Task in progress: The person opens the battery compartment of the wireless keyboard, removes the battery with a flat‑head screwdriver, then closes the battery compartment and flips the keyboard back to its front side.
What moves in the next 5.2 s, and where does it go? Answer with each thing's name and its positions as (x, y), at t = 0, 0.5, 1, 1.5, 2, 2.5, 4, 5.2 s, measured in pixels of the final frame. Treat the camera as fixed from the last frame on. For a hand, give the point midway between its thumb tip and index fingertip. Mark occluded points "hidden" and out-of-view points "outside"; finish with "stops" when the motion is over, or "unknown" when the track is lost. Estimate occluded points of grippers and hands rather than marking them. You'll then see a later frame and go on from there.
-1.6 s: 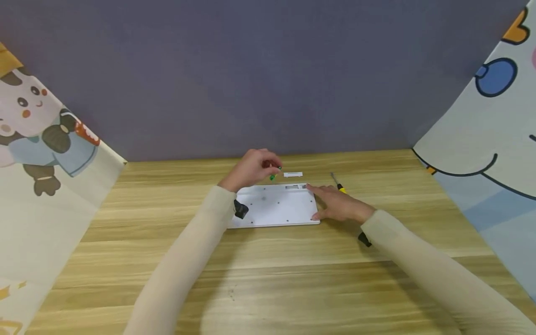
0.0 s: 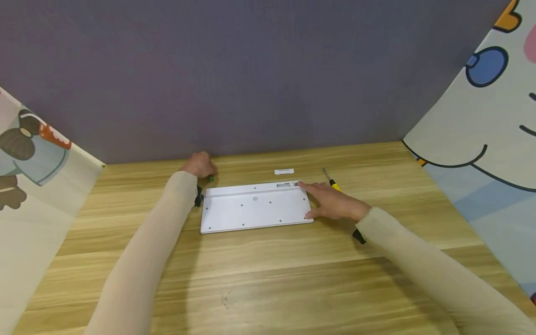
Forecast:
small white battery cover: (284, 171) (284, 171) (284, 171) (284, 171) (284, 171) (284, 171) (283, 168) (288, 185)
left hand: (214, 174) (208, 167) (210, 210) stops

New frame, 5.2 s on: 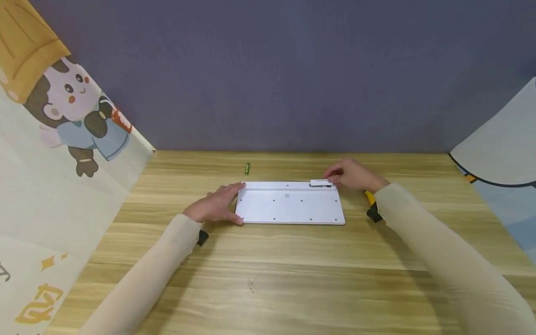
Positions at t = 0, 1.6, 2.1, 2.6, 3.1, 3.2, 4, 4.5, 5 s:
small white battery cover: (320, 182) (318, 174) (318, 177) (320, 185) (321, 193) (321, 194) (321, 191) (321, 185) (319, 179)
right hand: (330, 180) (326, 174) (327, 177) (328, 183) (330, 192) (330, 193) (329, 190) (326, 185) (325, 179)

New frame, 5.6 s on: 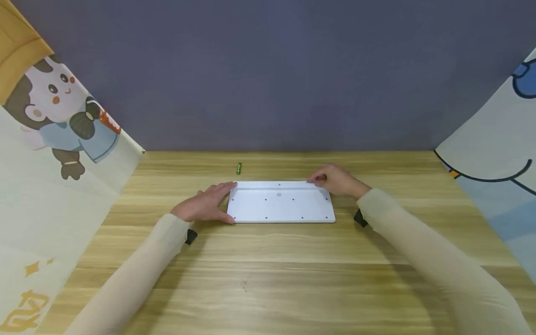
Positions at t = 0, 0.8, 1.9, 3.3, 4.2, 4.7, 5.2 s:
white wireless keyboard: (281, 202) (281, 202) (280, 205) (267, 178) (273, 170) (286, 170) (291, 169)
right hand: (313, 184) (272, 202) (260, 206) (263, 173) (277, 161) (292, 161) (300, 161)

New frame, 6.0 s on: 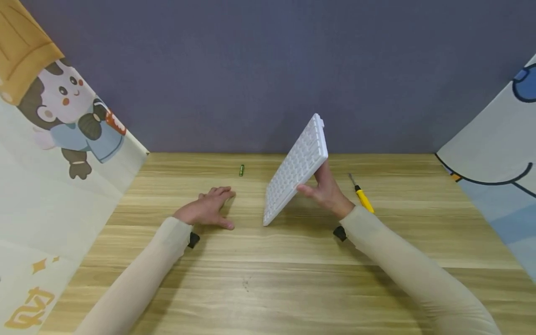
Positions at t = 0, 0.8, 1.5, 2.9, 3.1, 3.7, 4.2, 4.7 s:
white wireless keyboard: (294, 171) (279, 179) (281, 183) (288, 190) (288, 193) (287, 199) stops
right hand: (311, 162) (309, 159) (313, 163) (332, 185) (333, 191) (335, 202) (335, 204) unknown

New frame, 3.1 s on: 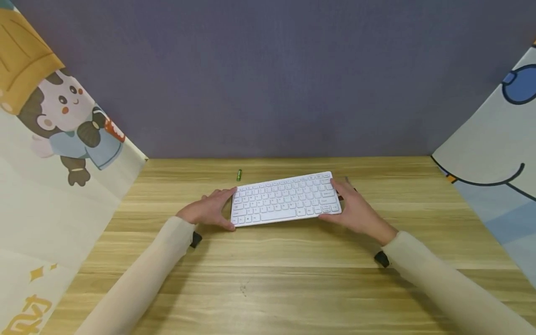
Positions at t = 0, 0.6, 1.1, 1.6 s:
right hand: (328, 198) (331, 209) (331, 210) unknown

